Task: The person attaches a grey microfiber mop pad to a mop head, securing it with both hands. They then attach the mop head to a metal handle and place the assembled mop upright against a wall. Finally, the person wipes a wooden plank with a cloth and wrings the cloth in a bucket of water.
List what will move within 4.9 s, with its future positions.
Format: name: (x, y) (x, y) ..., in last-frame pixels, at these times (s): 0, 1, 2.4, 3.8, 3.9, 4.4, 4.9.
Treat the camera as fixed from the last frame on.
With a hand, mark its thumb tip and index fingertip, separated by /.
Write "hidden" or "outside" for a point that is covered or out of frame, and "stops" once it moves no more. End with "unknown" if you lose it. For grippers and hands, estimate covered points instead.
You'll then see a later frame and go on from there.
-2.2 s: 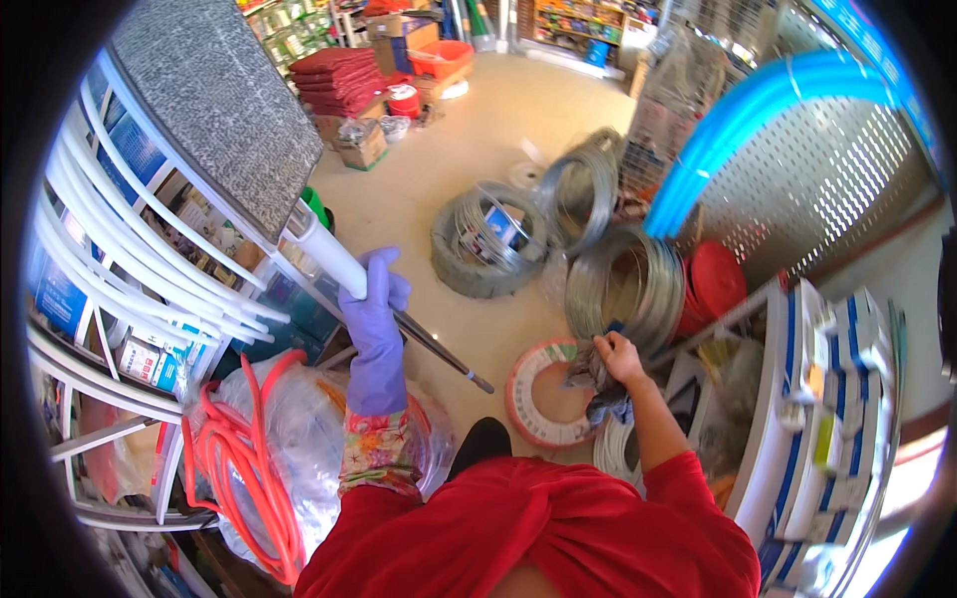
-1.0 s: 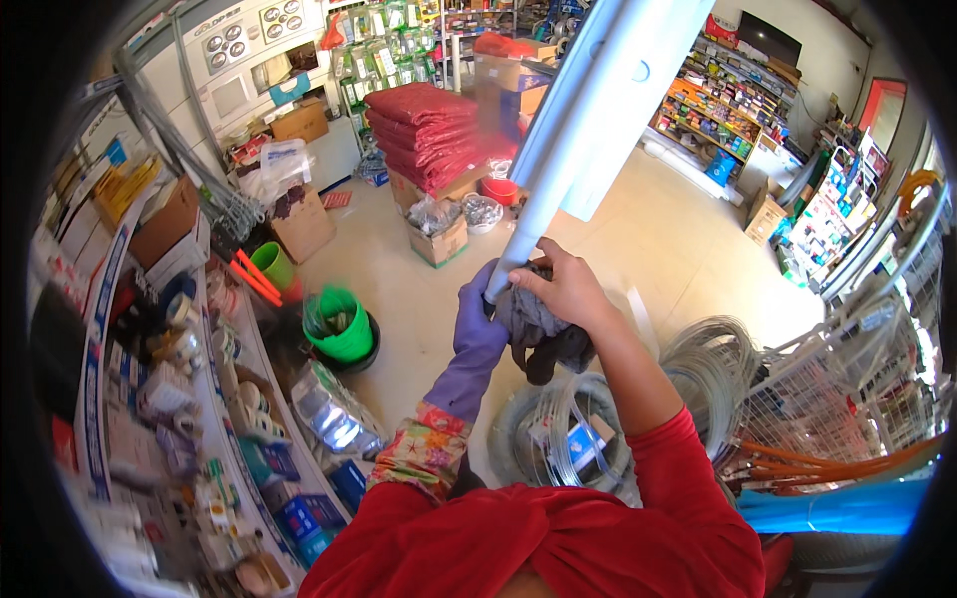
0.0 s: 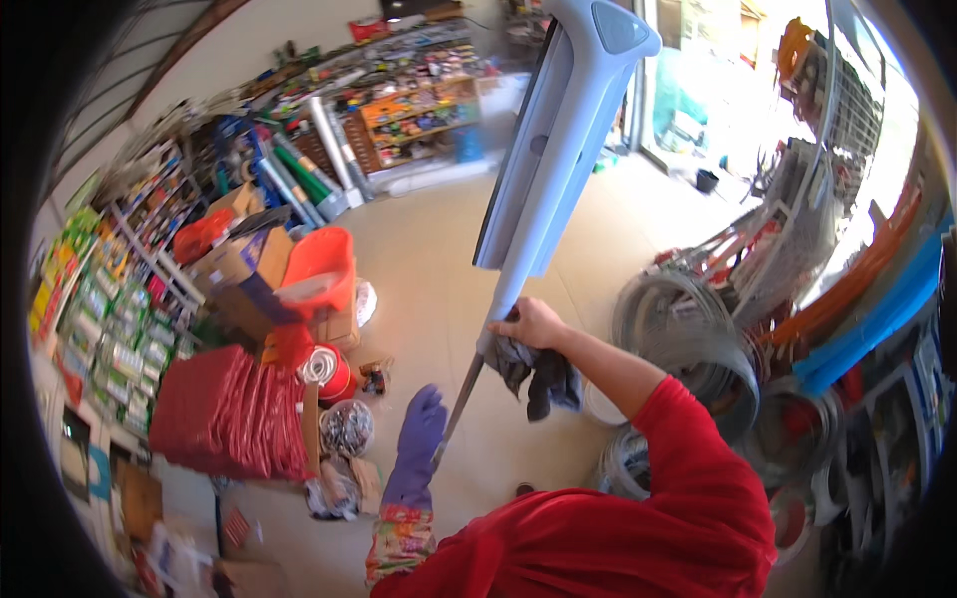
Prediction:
white flat mop with grey pad and metal handle: (538, 217) (658, 131) (754, 131) (781, 195) (779, 193) (776, 204) (778, 203)
dark grey cleaning cloth: (534, 372) (629, 215) (717, 200) (730, 242) (725, 241) (718, 246) (720, 246)
left hand: (441, 411)/(431, 392) (441, 235)/(443, 232) (617, 164)/(620, 167) (677, 173)/(680, 177) (677, 173)/(681, 177) (668, 170)/(672, 174) (668, 172)/(671, 176)
right hand: (488, 325)/(506, 316) (634, 173)/(647, 179) (740, 178)/(750, 190) (752, 234)/(753, 251) (747, 233)/(748, 249) (743, 241)/(743, 257) (747, 242)/(749, 256)

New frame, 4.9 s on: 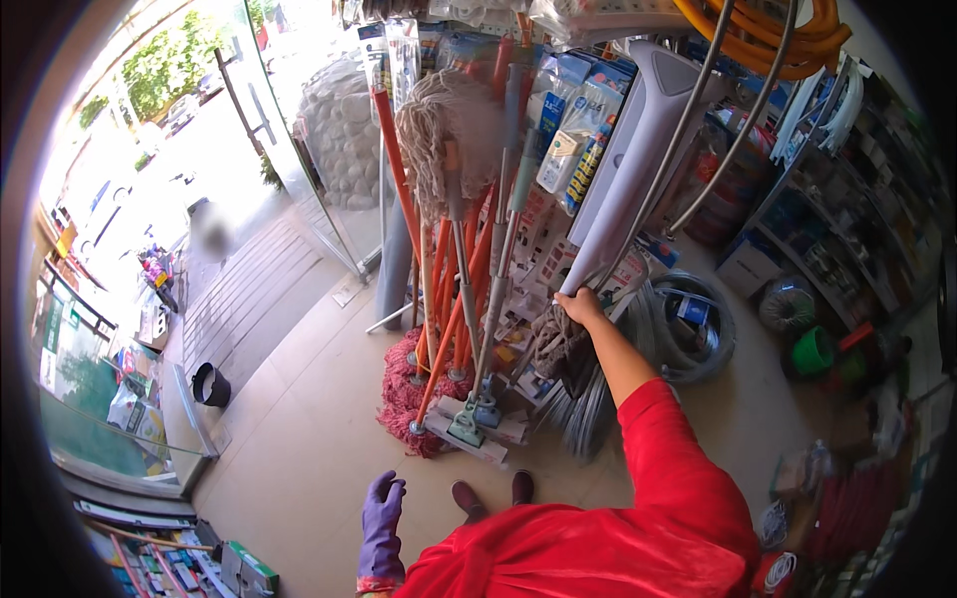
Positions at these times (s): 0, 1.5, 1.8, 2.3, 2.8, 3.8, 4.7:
white flat mop with grey pad and metal handle: (610, 217) (591, 245) (591, 245) hidden hidden hidden hidden
dark grey cleaning cloth: (564, 344) (372, 398) (290, 398) (227, 375) (192, 374) (220, 388) (211, 388)
left hand: (396, 485)/(392, 475) (291, 485)/(312, 482) (228, 479)/(236, 468) (200, 454)/(201, 445) (184, 405)/(187, 401) (204, 392)/(211, 397) (212, 386)/(215, 385)
right hand: (554, 295)/(567, 291) (364, 345)/(355, 365) (281, 352)/(276, 374) (213, 347)/(221, 359) (185, 361)/(191, 363) (228, 388)/(230, 387) (206, 384)/(208, 383)

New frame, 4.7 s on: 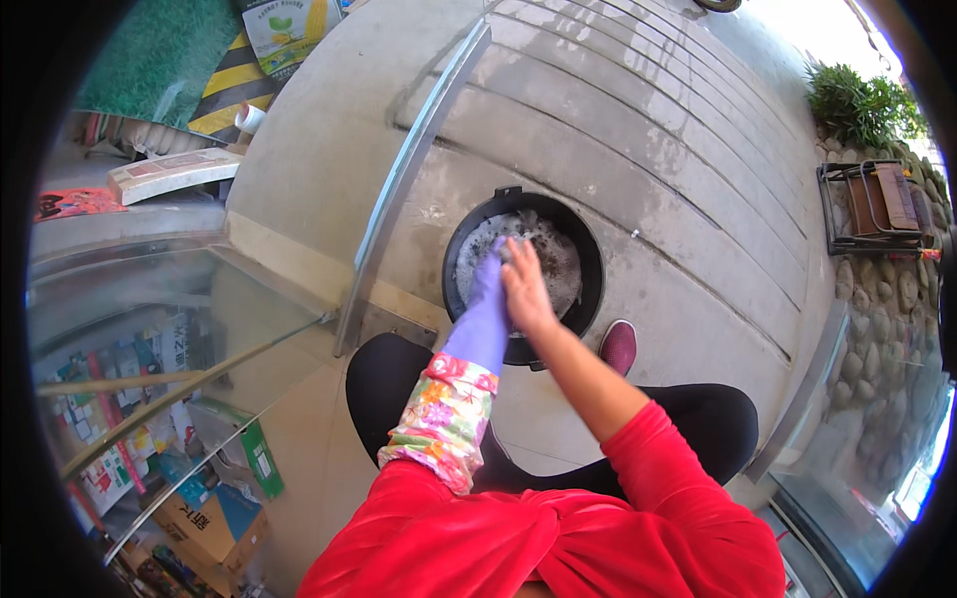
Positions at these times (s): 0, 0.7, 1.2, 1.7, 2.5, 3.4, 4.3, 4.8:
dark grey cleaning cloth: (505, 257) (524, 251) (522, 260) (507, 262) (534, 269) (503, 268) (503, 283) (534, 256)
left hand: (510, 249)/(517, 246) (506, 239)/(527, 237) (503, 248)/(497, 250) (487, 243)/(496, 251) (511, 239)/(513, 245) (499, 247)/(519, 248) (492, 254)/(516, 254) (524, 260)/(531, 244)
right hand: (511, 257)/(514, 237) (514, 265)/(533, 242) (534, 242)/(536, 245) (509, 262)/(520, 257) (540, 243)/(532, 244) (492, 295)/(508, 262) (507, 263)/(505, 264) (533, 255)/(539, 242)

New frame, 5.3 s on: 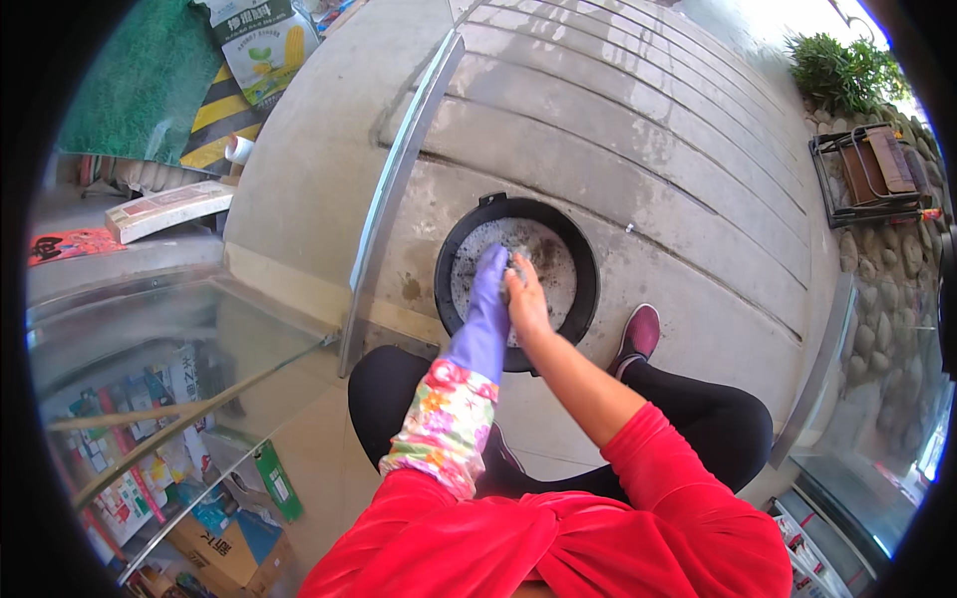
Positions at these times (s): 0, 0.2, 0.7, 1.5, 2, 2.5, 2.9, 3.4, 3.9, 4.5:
dark grey cleaning cloth: (510, 269) (538, 267) (531, 282) (523, 280) (525, 270) (524, 275) (519, 274) (528, 270) (510, 276) (526, 277)
left hand: (512, 260)/(517, 250) (517, 253)/(526, 249) (522, 252)/(531, 262) (496, 255)/(522, 253) (513, 259)/(530, 263) (511, 293)/(490, 271) (505, 255)/(526, 252) (494, 262)/(502, 266) (491, 258)/(517, 263) (525, 256)/(540, 259)
right hand: (512, 266)/(522, 250) (532, 247)/(534, 234) (528, 265)/(537, 263) (528, 255)/(526, 254) (526, 255)/(527, 262) (527, 286)/(534, 276) (503, 291)/(521, 249) (543, 247)/(545, 255) (517, 292)/(526, 294) (523, 259)/(527, 257)

